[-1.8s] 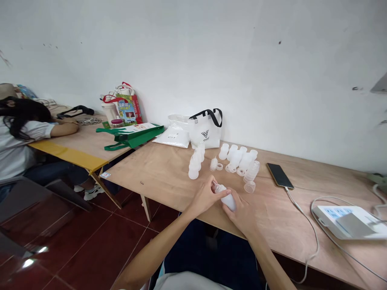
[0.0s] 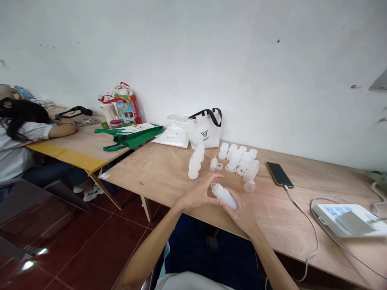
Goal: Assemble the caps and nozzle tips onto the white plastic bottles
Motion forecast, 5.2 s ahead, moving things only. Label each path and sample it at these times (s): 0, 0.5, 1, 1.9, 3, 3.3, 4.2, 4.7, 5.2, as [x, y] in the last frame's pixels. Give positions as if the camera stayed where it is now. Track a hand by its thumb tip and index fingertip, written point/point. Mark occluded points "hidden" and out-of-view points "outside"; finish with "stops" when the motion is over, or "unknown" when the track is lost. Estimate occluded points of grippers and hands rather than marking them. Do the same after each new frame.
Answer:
white plastic bottle: [227, 197] [227, 199] [226, 200] [226, 199] [236, 193] [242, 189] [232, 194] [230, 195] [231, 198]
nozzle tip with screw collar: [216, 189] [217, 189] [216, 190] [217, 190] [228, 184] [234, 181] [224, 185] [221, 186] [222, 190]
clear plastic cap: [249, 186] [249, 186] [249, 186] [249, 186] [249, 186] [240, 189] [217, 195] [210, 177] [217, 184]
left hand: [224, 201]/[224, 179] [223, 195]/[221, 177] [222, 196]/[221, 185] [222, 192]/[221, 183] [225, 194]/[224, 183] [224, 193]/[223, 184] [224, 202]/[225, 193] [217, 176]/[212, 176] [225, 187]/[222, 185]
right hand: [221, 201]/[222, 190] [221, 202]/[222, 190] [220, 202]/[221, 190] [220, 202]/[220, 191] [230, 194]/[232, 186] [237, 192]/[239, 183] [228, 197]/[227, 189] [225, 197]/[228, 188] [225, 200]/[227, 189]

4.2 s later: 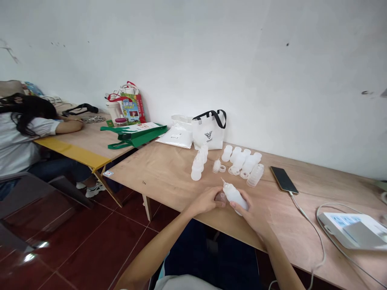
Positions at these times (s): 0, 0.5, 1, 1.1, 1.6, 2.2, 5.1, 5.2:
white plastic bottle: [236, 197] [234, 198] [234, 201] [233, 202] [236, 207] [196, 170] [193, 153] [193, 153]
nozzle tip with screw collar: [227, 188] [224, 189] [225, 193] [224, 192] [228, 194] [185, 156] hidden hidden
clear plastic cap: [220, 197] [215, 179] [221, 187] [220, 187] [224, 189] [181, 152] hidden hidden
left hand: [228, 206]/[228, 196] [221, 179]/[216, 178] [229, 190]/[225, 188] [230, 192]/[227, 188] [236, 198]/[234, 188] [188, 156]/[178, 149] [196, 158]/[195, 152] [195, 160]/[194, 153]
right hand: [231, 201]/[231, 192] [228, 201]/[231, 191] [228, 203]/[230, 192] [228, 204]/[229, 193] [232, 205]/[229, 199] [228, 200]/[223, 194] [224, 203]/[220, 201] [224, 203]/[220, 202]

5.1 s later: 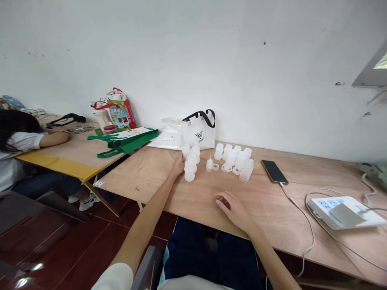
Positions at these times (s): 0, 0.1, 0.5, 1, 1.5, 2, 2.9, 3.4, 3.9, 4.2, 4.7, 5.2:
left hand: [189, 160]/[188, 154] [189, 161]/[187, 154] [187, 164]/[188, 157] [189, 160]/[188, 153] [190, 159]/[191, 158] [189, 159]/[188, 151] [183, 167]/[187, 175] [221, 193]/[217, 204] [222, 193]/[216, 203] [218, 189]/[216, 192] [211, 169]/[211, 156] [211, 166]/[211, 160]

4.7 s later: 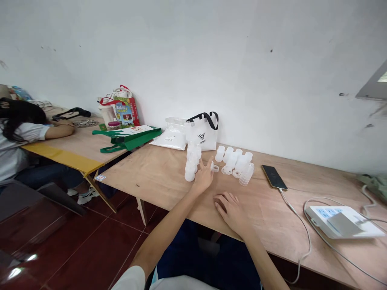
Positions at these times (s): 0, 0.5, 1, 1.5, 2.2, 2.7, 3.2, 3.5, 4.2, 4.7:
clear nozzle tips: [211, 164] [211, 164] [211, 164] [212, 164] [212, 164] [214, 162] [215, 190] [213, 190] [212, 189] [212, 185]
left hand: [212, 171]/[212, 157] [212, 168]/[212, 161] [212, 167]/[212, 164] [212, 166]/[212, 163] [211, 166]/[213, 162] [215, 163]/[215, 158] [214, 192]/[216, 192] [215, 194]/[218, 188] [213, 191]/[217, 187] [215, 184]/[217, 182]
right hand: [217, 202]/[214, 202] [218, 202]/[214, 201] [217, 202]/[214, 201] [217, 202]/[214, 201] [217, 203]/[214, 201] [218, 202]/[214, 201] [217, 203]/[217, 200] [217, 203]/[214, 201] [217, 203]/[213, 200] [217, 203]/[211, 193]

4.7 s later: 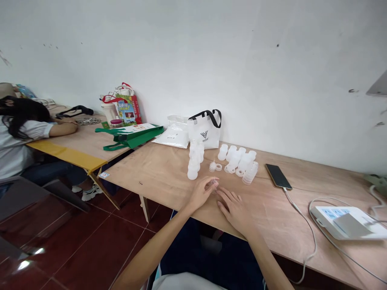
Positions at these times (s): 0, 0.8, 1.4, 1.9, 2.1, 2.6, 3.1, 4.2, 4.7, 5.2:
clear nozzle tips: [215, 184] [216, 193] hidden hidden hidden hidden hidden hidden [210, 190] [210, 190]
white collar ring: [229, 168] [229, 168] [229, 168] [228, 168] [228, 168] [222, 194] [218, 197] stops
clear plastic cap: hidden hidden hidden hidden hidden hidden hidden [251, 179] [260, 192] [253, 208]
clear plastic cap: hidden hidden hidden hidden hidden hidden hidden [248, 184] [248, 194] [248, 194]
left hand: [218, 183]/[220, 181] [219, 195]/[222, 194] [219, 195]/[220, 191] [217, 191]/[219, 187] [218, 191]/[219, 186] [218, 186]/[219, 185] [223, 195]/[223, 187] [223, 190]/[221, 179] [237, 161]/[237, 151] [242, 165]/[246, 155]
right hand: [220, 202]/[213, 191] [224, 199]/[221, 195] [231, 176]/[229, 165] [232, 172]/[230, 169] [232, 172]/[229, 169] [233, 198]/[220, 195] [243, 187]/[233, 181] [247, 187]/[253, 179] [252, 194]/[259, 189] [253, 207]/[257, 197]

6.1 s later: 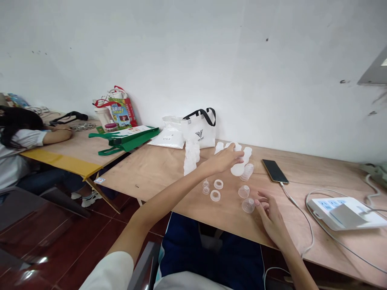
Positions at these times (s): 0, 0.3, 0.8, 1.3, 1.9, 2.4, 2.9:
pair of white plastic bottles: [238, 164] [235, 191] stops
left hand: [244, 161]/[239, 163] [241, 187]/[238, 189] [236, 200]/[237, 196] [213, 172]/[211, 180] [201, 184]/[208, 187] [201, 184]/[206, 189] [202, 183]/[207, 181]
right hand: [257, 202]/[258, 193] [247, 207]/[252, 190] [243, 206]/[249, 187] [255, 200]/[255, 187] [251, 198]/[245, 189] stops

